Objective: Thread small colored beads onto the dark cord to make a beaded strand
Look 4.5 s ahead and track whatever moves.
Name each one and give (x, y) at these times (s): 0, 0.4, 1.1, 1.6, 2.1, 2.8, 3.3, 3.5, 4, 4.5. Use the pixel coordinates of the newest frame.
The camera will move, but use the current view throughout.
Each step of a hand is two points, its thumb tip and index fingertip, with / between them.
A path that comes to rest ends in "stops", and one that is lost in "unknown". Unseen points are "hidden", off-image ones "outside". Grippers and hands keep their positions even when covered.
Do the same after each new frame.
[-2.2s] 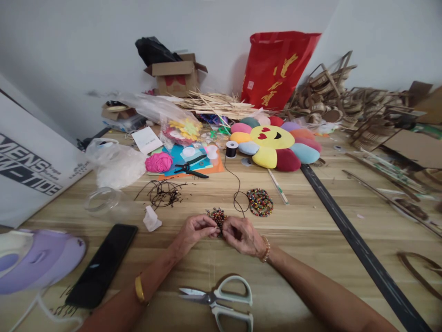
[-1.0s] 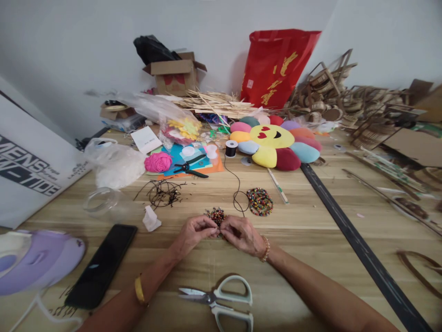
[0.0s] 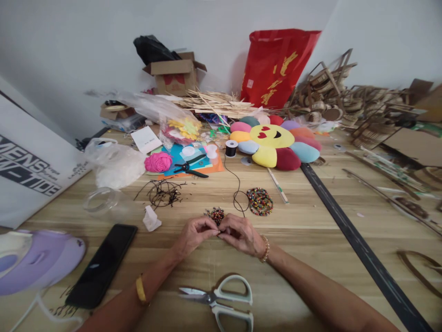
left hand: (220, 233)/(217, 235) (219, 231)/(215, 234) (218, 230)/(215, 232) (224, 238)/(228, 241) (227, 242)/(228, 245) (223, 238)/(226, 241) (224, 232)/(226, 233) (221, 230)/(222, 230) (218, 229)/(218, 228) (216, 228)/(217, 228)
right hand: (220, 235)/(220, 234) (225, 239)/(226, 238) (221, 234)/(221, 235) (227, 219)/(228, 222) (228, 218)/(229, 220) (232, 215)/(233, 217) (227, 223)/(229, 224) (225, 227)/(227, 228) stops

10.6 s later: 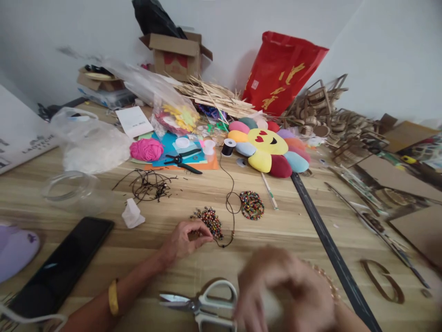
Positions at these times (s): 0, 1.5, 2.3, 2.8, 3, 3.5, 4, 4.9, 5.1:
small dark bead: hidden hidden hidden hidden hidden hidden (219, 226) (217, 247) (216, 246)
left hand: (211, 238)/(209, 241) (217, 241)/(214, 246) (219, 240)/(220, 243) (221, 240)/(220, 242) (222, 239)/(222, 240) (218, 234)/(218, 238) (217, 231)/(217, 230) (214, 248)/(217, 251) (213, 247)/(216, 249)

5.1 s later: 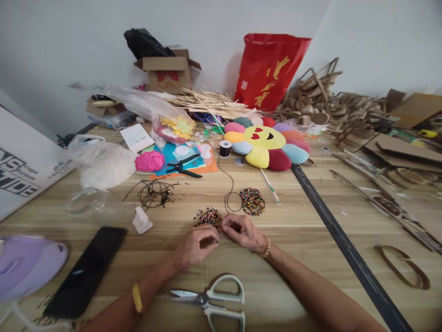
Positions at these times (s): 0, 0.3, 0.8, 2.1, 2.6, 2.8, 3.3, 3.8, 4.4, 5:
small dark bead: (218, 243) (218, 242) (197, 231) (211, 235) (213, 239) stops
left hand: (216, 244)/(219, 246) (216, 242)/(218, 244) (198, 234)/(196, 235) (211, 240)/(209, 238) (214, 244)/(212, 240) stops
right hand: (222, 228)/(224, 231) (222, 230)/(223, 233) (222, 233)/(221, 237) (221, 232)/(223, 236) (222, 242)/(224, 244) stops

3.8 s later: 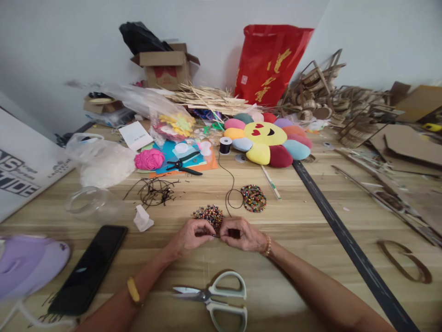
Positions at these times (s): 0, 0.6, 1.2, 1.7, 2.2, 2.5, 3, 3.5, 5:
left hand: (214, 240)/(213, 237) (214, 241)/(213, 238) (216, 241)/(213, 238) (216, 241)/(213, 237) (216, 241)/(214, 238) (215, 242)/(214, 239) (215, 239)/(213, 239) (215, 236)/(214, 238) (211, 228)/(212, 231)
right hand: (222, 240)/(224, 242) (223, 239)/(224, 242) (222, 240)/(224, 242) (222, 240)/(223, 242) (220, 240)/(221, 241) (218, 240)/(220, 240) (218, 244)/(218, 237) (222, 243)/(227, 242) (221, 226)/(223, 228)

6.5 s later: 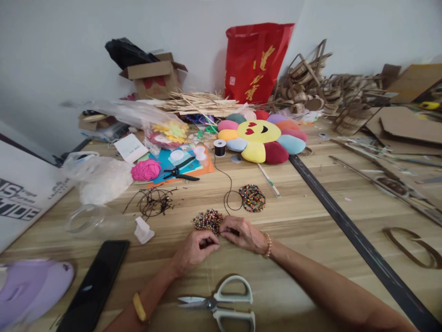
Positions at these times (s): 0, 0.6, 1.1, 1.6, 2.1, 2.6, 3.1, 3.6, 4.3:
right hand: (222, 234)/(221, 237) (221, 238)/(221, 241) (224, 241)/(223, 244) (224, 242)/(224, 245) (224, 242)/(224, 245) (224, 242)/(223, 245) (223, 242)/(222, 245) (222, 244)/(221, 245) (219, 247)/(221, 246)

